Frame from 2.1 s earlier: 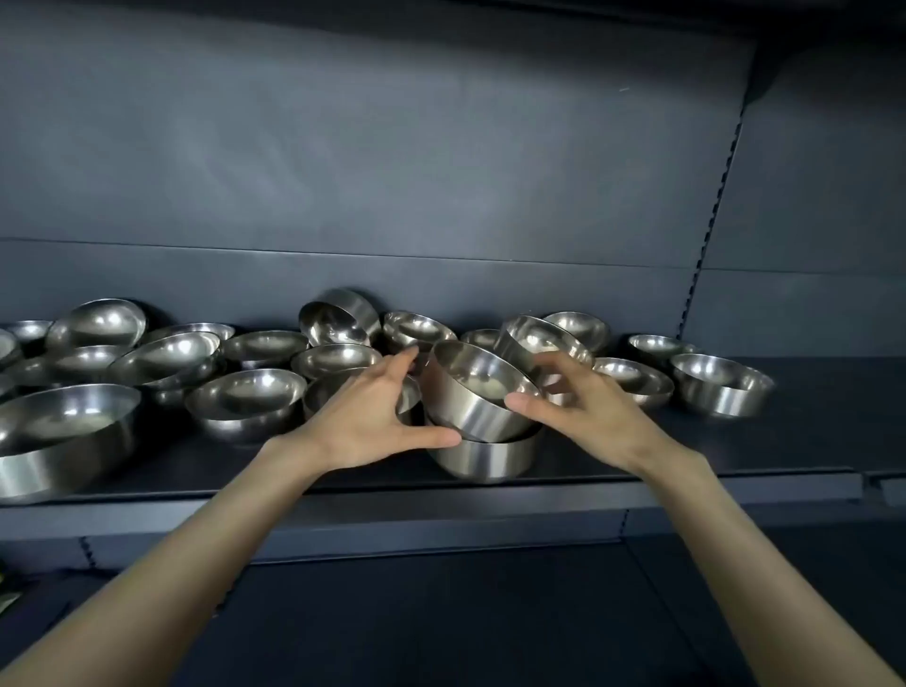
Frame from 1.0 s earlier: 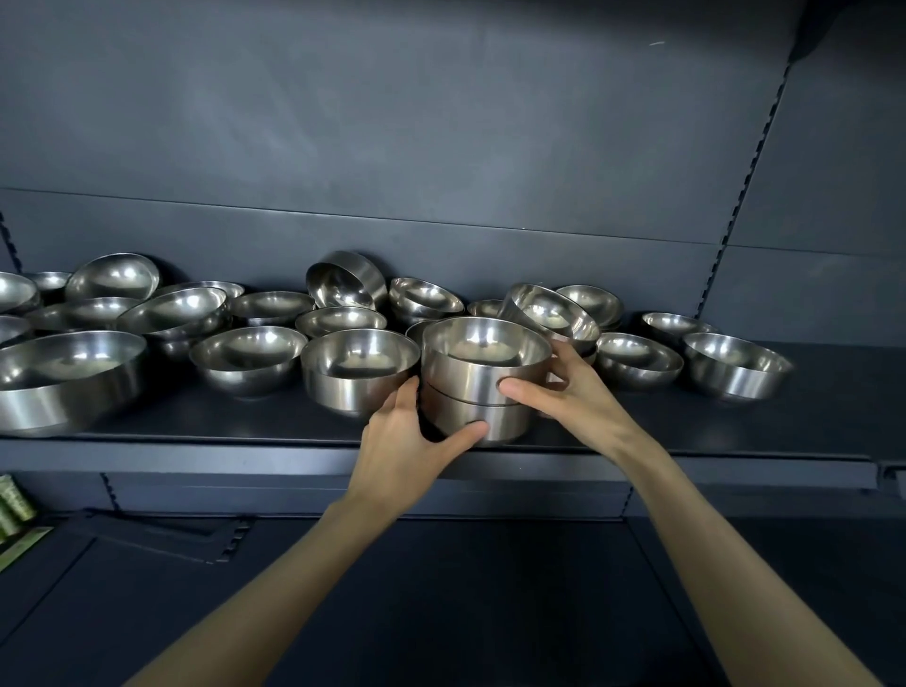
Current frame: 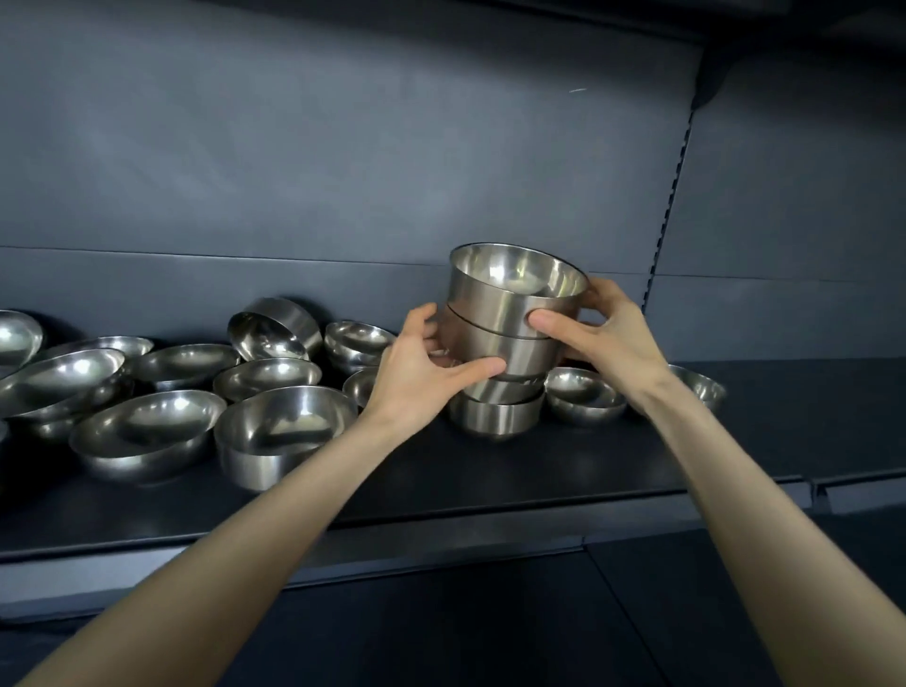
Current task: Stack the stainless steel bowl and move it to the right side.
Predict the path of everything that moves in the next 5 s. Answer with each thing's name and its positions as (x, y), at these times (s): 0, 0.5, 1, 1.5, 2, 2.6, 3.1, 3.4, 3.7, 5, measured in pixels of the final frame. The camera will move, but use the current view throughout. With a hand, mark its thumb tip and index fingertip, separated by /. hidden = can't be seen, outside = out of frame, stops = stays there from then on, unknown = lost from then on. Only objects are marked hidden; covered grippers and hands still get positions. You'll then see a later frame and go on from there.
straight-sided steel bowl: (515, 288) (522, 301) (517, 304) (511, 306) (510, 305) (511, 302) (527, 260) (576, 244) (650, 248) (706, 280)
straight-sided steel bowl: (500, 347) (510, 349) (509, 350) (506, 350) (506, 352) (507, 347) (522, 305) (572, 289) (641, 291) (696, 317)
straight-sided steel bowl: (501, 387) (501, 387) (521, 374) (519, 373) (515, 376) (514, 374) (532, 335) (579, 319) (637, 317) (687, 345)
straight-sided steel bowl: (495, 415) (495, 415) (495, 415) (495, 415) (503, 420) (503, 416) (512, 380) (558, 364) (626, 363) (678, 381)
left hand: (501, 365)/(445, 304) (511, 360)/(472, 323) (510, 387)/(460, 326) (506, 390)/(461, 334) (504, 410)/(462, 339) (503, 410)/(461, 332) (505, 374)/(473, 297) (561, 358)/(522, 278) (626, 354)/(587, 282) (670, 374)/(642, 323)
right hand: (532, 316)/(558, 273) (537, 323)/(552, 300) (530, 322)/(541, 296) (529, 320)/(536, 294) (523, 374)/(532, 323) (522, 372)/(531, 323) (546, 332)/(543, 284) (593, 313)/(595, 268) (662, 312)/(671, 273) (709, 337)/(726, 308)

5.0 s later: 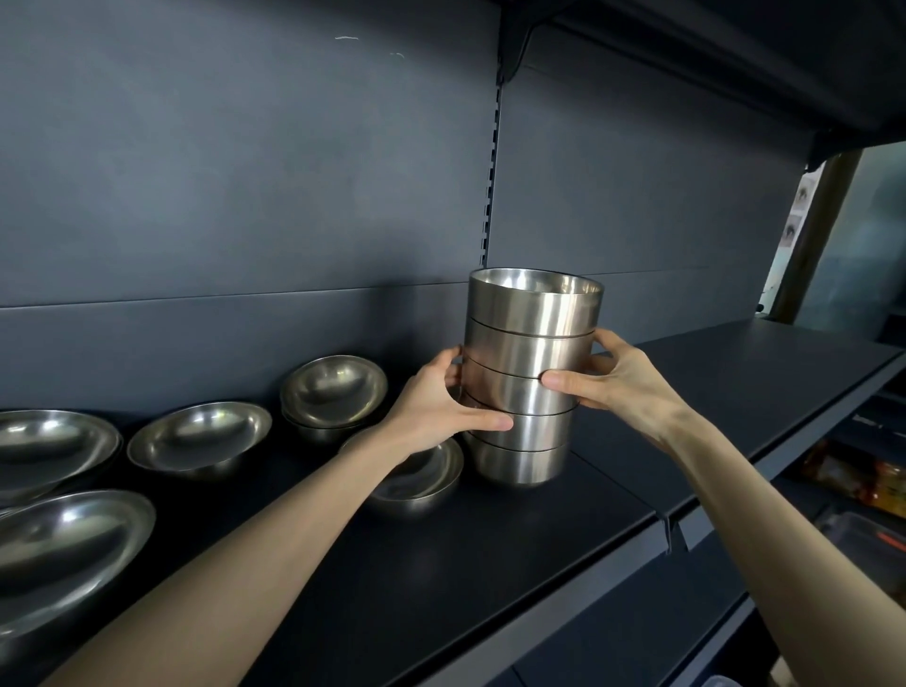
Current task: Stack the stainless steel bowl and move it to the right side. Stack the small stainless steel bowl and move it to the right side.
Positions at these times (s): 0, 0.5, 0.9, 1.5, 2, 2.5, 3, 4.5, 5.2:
small rounded steel bowl: (57, 567) (57, 567) (57, 567) (57, 567) (57, 567) (57, 567) (57, 567) (399, 447) (258, 487)
small rounded steel bowl: (416, 477) (416, 477) (416, 477) (416, 477) (416, 477) (416, 477) (416, 477) (416, 477) (275, 540)
left hand: (508, 424)/(472, 353) (505, 435)/(472, 374) (497, 429)/(467, 370) (470, 434)/(453, 384) (230, 534)/(242, 422) outside outside (376, 496)/(358, 443) (236, 551)/(224, 491)
right hand: (546, 381)/(560, 327) (542, 398)/(556, 330) (536, 394)/(548, 332) (541, 426)/(573, 360) (387, 513)/(411, 412) (64, 649)/(113, 509) (53, 652)/(119, 509) (428, 476)/(447, 440) (305, 514)/(318, 465)

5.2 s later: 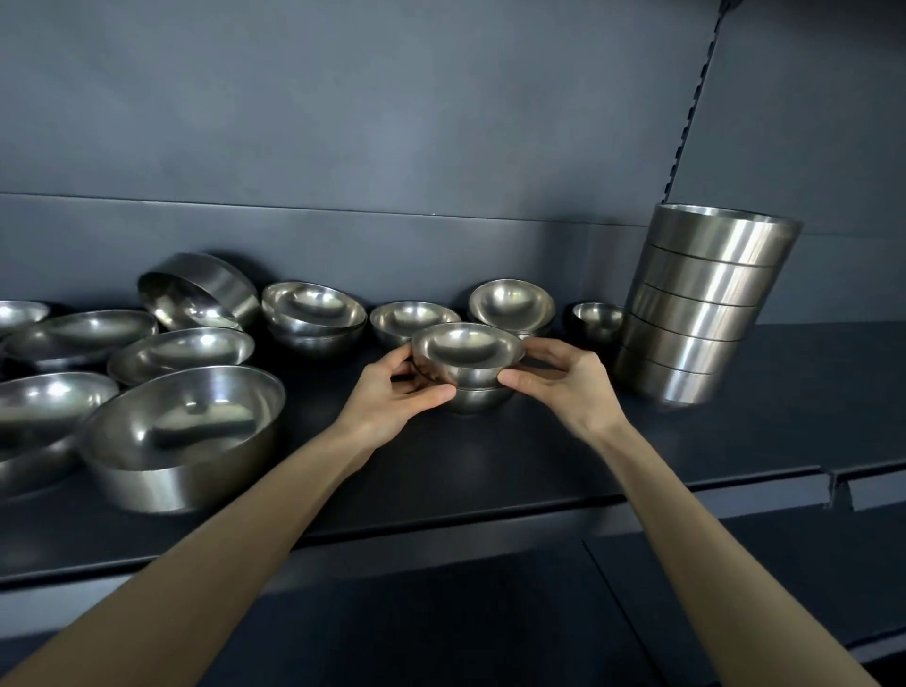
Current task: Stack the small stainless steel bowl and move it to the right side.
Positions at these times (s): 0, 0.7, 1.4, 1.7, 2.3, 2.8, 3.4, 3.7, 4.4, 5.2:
small rounded steel bowl: (467, 353) (453, 350) (511, 263) (513, 271) (511, 283) (493, 312) (463, 324) (465, 323) (463, 316) (425, 241)
small rounded steel bowl: (471, 395) (452, 392) (508, 300) (510, 306) (506, 318) (489, 350) (461, 362) (463, 361) (460, 356) (423, 275)
small rounded steel bowl: (511, 305) (511, 305) (511, 305) (511, 305) (503, 326) (484, 371) (462, 391) (464, 388) (462, 382) (422, 290)
small rounded steel bowl: (503, 333) (503, 333) (503, 333) (503, 333) (501, 337) (480, 393) (464, 419) (468, 415) (466, 408) (425, 307)
left hand: (453, 390)/(447, 350) (437, 407)/(428, 377) (491, 312)/(475, 282) (497, 313)/(483, 294) (493, 327)/(477, 311) (476, 350)/(454, 338) (446, 381)/(422, 349) (449, 399)/(431, 365) (448, 402)/(424, 353) (415, 317)/(388, 285)
right hand: (498, 379)/(513, 344) (479, 387)/(488, 350) (528, 295)/(545, 267) (528, 299)/(547, 274) (526, 310)/(540, 287) (514, 342)/(527, 322) (494, 353)/(503, 322) (488, 360)/(505, 318) (491, 356)/(507, 311) (448, 277)/(467, 240)

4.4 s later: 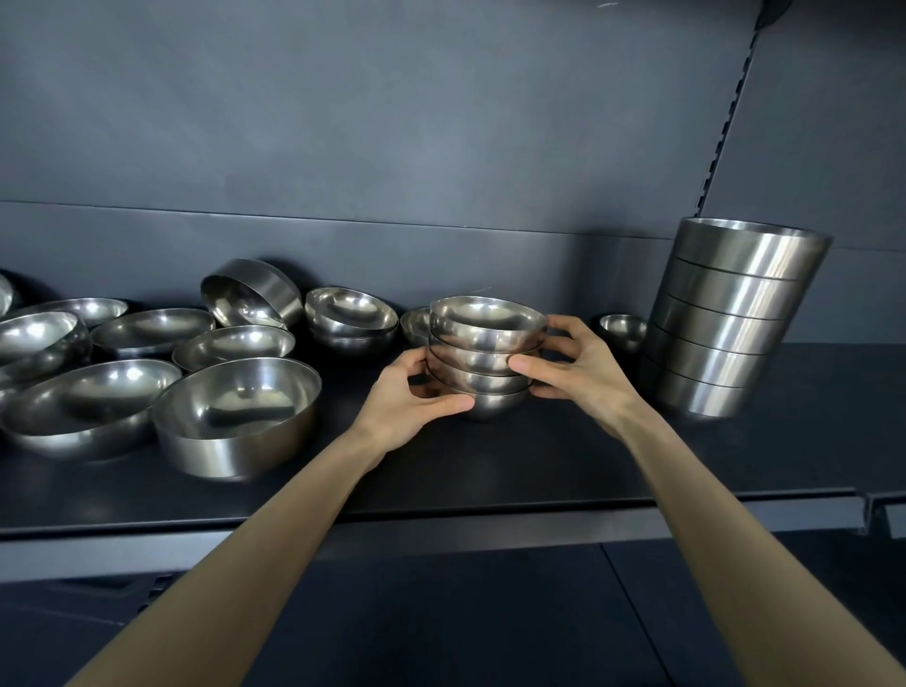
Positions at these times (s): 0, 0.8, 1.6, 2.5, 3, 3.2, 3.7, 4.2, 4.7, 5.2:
small rounded steel bowl: (487, 322) (456, 252) (473, 278) (480, 283) (480, 282) (480, 257) (400, 182) (363, 215) (381, 229) (414, 238)
small rounded steel bowl: (483, 358) (452, 284) (470, 310) (478, 315) (479, 314) (478, 291) (399, 217) (361, 245) (379, 258) (413, 269)
small rounded steel bowl: (481, 381) (449, 289) (471, 313) (478, 322) (481, 323) (482, 302) (389, 224) (323, 246) (352, 259) (393, 269)
small rounded steel bowl: (483, 404) (451, 314) (471, 335) (478, 342) (480, 344) (479, 324) (390, 250) (334, 270) (359, 283) (400, 292)
small rounded steel bowl: (415, 326) (415, 326) (415, 326) (479, 358) (482, 362) (481, 343) (394, 277) (336, 291) (361, 302) (401, 308)
small rounded steel bowl: (351, 312) (351, 312) (351, 312) (351, 312) (351, 312) (351, 312) (351, 312) (351, 312) (368, 326) (410, 333)
left hand: (470, 401)/(449, 355) (444, 322)/(420, 291) (459, 343)/(446, 318) (466, 351)/(444, 323) (468, 367)/(452, 340) (468, 346)/(448, 320) (384, 282)/(361, 254) (347, 298)/(329, 277) (367, 307)/(351, 289) (402, 319)/(375, 302)
right hand: (511, 359)/(530, 319) (476, 285)/(495, 251) (492, 309)/(507, 277) (500, 315)/(518, 280) (499, 329)/(509, 297) (501, 306)/(511, 274) (423, 236)/(436, 211) (375, 263)/(394, 238) (396, 275)/(412, 250) (432, 280)/(444, 253)

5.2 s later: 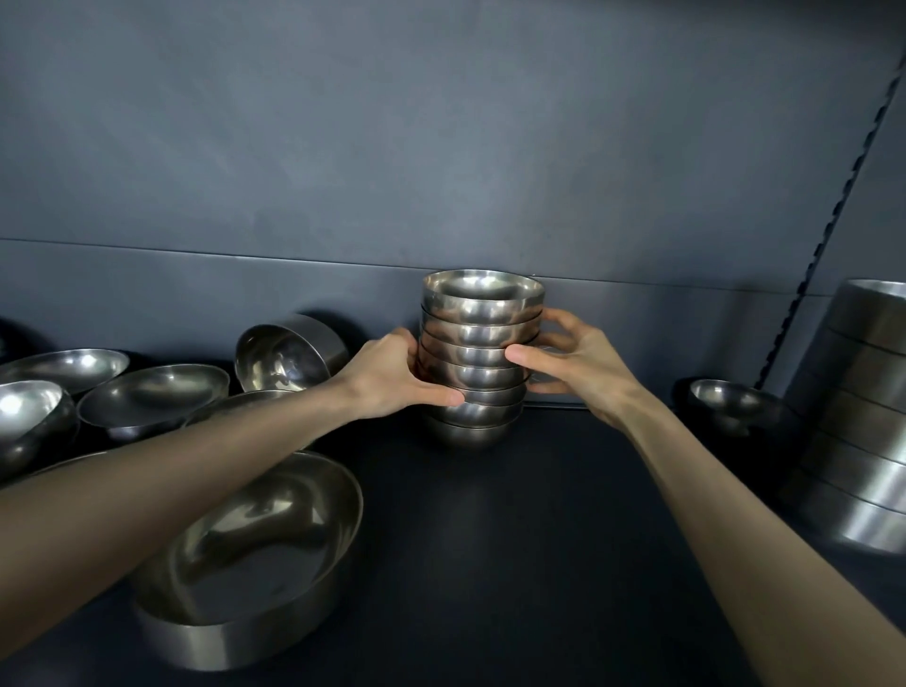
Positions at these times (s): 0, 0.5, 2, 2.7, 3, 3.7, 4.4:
left hand: (465, 396)/(428, 369) (458, 403)/(426, 363) (451, 401)/(439, 366) (446, 400)/(442, 362) (444, 399)/(442, 362) (465, 333)/(440, 274) (467, 333)/(454, 283)
right hand: (506, 349)/(519, 313) (505, 351)/(519, 310) (497, 351)/(514, 317) (500, 353)/(517, 313) (504, 354)/(515, 313) (482, 399)/(513, 331) (483, 398)/(513, 339)

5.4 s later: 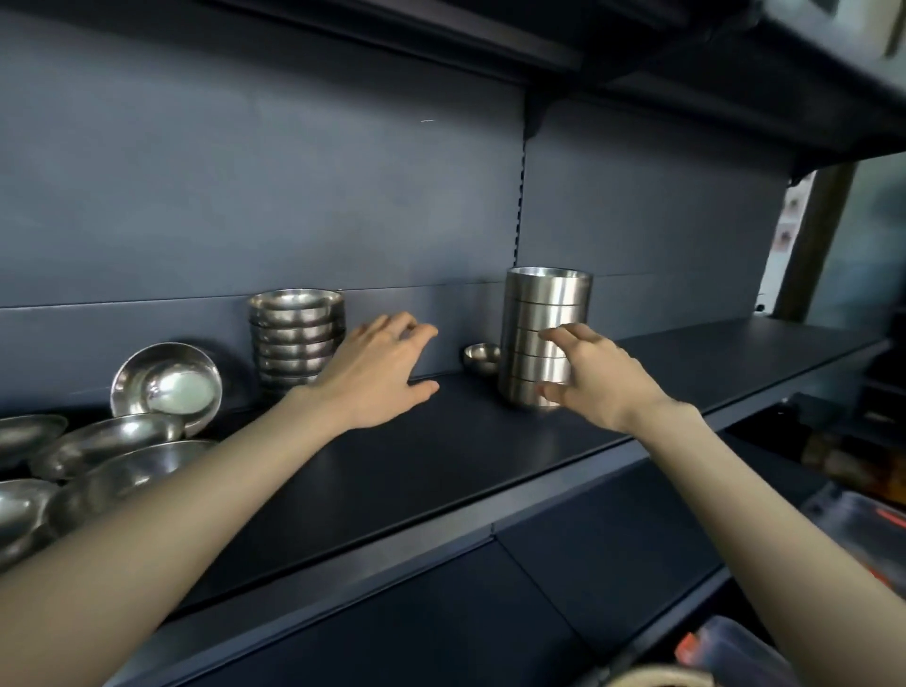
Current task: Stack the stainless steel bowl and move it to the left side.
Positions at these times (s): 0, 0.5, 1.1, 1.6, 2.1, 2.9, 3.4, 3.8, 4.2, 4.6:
straight-sided steel bowl: (549, 286) (549, 286) (543, 286) (500, 286) (417, 280) (409, 278) stops
straight-sided steel bowl: (545, 316) (545, 316) (542, 320) (501, 321) (417, 314) (410, 308) stops
straight-sided steel bowl: (532, 344) (532, 344) (542, 346) (501, 349) (417, 339) (410, 334) stops
straight-sided steel bowl: (532, 370) (532, 370) (541, 370) (501, 375) (418, 365) (408, 360) stops
straight-sided steel bowl: (529, 395) (529, 395) (542, 396) (503, 402) (421, 391) (406, 385) stops
small shallow steel bowl: (483, 358) (483, 358) (483, 358) (483, 358) (483, 358) (483, 358) (483, 358) (483, 358) (500, 350) (508, 333)
left hand: (441, 375)/(437, 318) (521, 382)/(502, 336) (551, 383)/(513, 334) (511, 392)/(468, 342) (424, 381)/(371, 345) (405, 383)/(374, 360) (476, 390)/(460, 366) (494, 379)/(462, 361) (500, 372)/(475, 356) (505, 360)/(476, 334)
right hand: (534, 382)/(540, 328) (584, 365)/(591, 324) (563, 346)/(578, 315) (525, 349)/(530, 319) (433, 338)/(443, 311) (434, 350)/(447, 317) (521, 376)/(520, 348) (514, 370)/(527, 348) (517, 354)/(521, 346) (538, 340)/(537, 318)

